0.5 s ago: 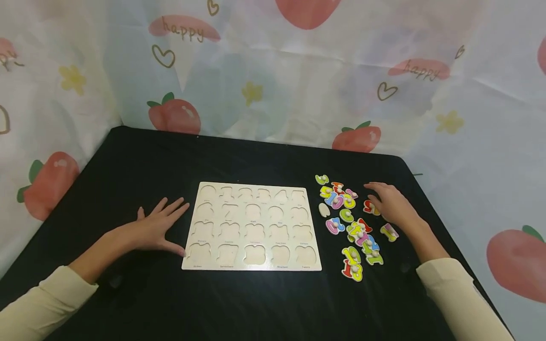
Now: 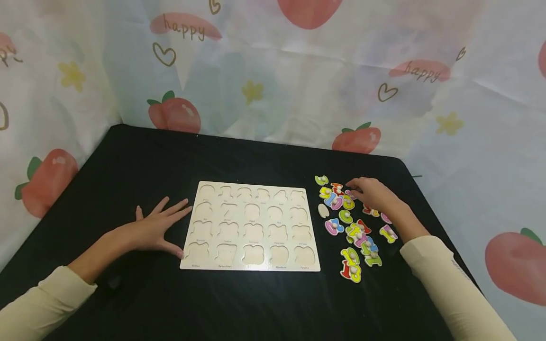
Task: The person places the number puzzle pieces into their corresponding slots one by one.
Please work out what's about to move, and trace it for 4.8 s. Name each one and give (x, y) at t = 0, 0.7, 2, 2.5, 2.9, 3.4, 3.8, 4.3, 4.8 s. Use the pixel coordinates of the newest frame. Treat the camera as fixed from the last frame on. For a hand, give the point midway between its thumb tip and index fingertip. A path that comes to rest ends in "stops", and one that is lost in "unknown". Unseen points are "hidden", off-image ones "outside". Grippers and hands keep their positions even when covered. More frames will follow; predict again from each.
pink number 0 puzzle piece: (386, 218) (386, 218) (386, 218) (387, 217) (370, 208) (348, 197) (312, 196) (291, 196) (270, 195)
right hand: (359, 190) (347, 188) (378, 198) (395, 216) unknown

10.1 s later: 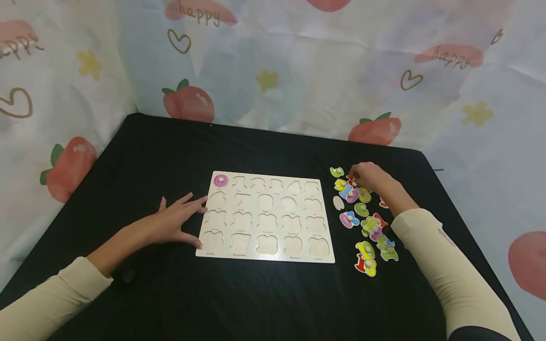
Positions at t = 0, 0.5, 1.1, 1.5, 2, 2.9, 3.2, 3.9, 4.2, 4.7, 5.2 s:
orange number 1 puzzle piece: (352, 180) (358, 175) (334, 175) (306, 182) (277, 184) (242, 185) (243, 185) (240, 184) stops
right hand: (361, 179) (368, 174) (348, 179) (315, 183) (286, 185) (253, 186) (253, 184) (250, 183) (252, 183) (265, 173) (302, 165)

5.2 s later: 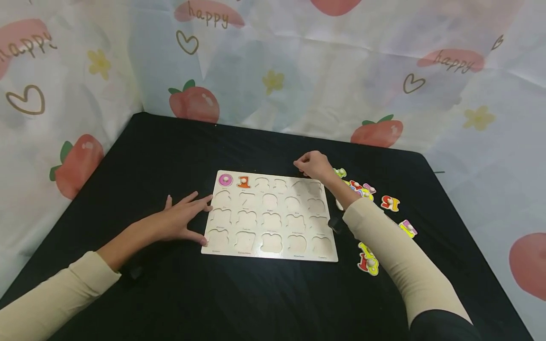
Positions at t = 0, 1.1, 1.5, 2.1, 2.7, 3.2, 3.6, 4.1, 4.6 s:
right hand: (306, 166) (370, 175) (377, 183) (391, 197) (401, 234) (398, 240) (398, 230) (372, 197) (367, 193)

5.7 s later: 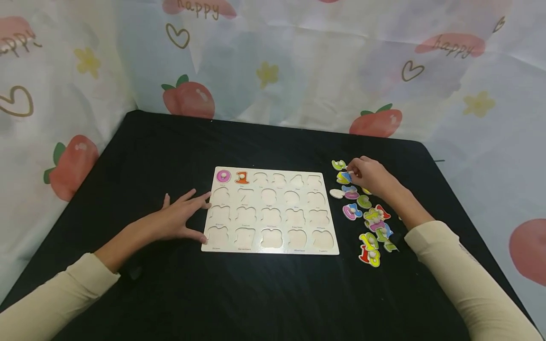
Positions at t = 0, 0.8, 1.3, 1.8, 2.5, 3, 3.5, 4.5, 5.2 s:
blue number 2 puzzle piece: (344, 178) (317, 178) (289, 181) (276, 180) (262, 180) stops
right hand: (360, 175) (329, 176) (301, 180) (287, 177) (273, 178) (270, 178) (275, 175) (333, 163) (349, 166)

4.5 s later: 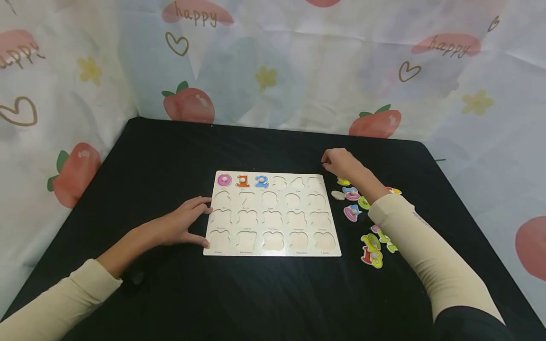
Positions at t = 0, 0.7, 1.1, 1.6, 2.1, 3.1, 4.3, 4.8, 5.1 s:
green number 3 puzzle piece: hidden (337, 166) (336, 166) (319, 168) (302, 174) (282, 182) stops
right hand: (333, 165) (348, 167) (348, 166) (329, 165) (311, 170) (291, 180) (289, 181) (312, 177) (327, 175)

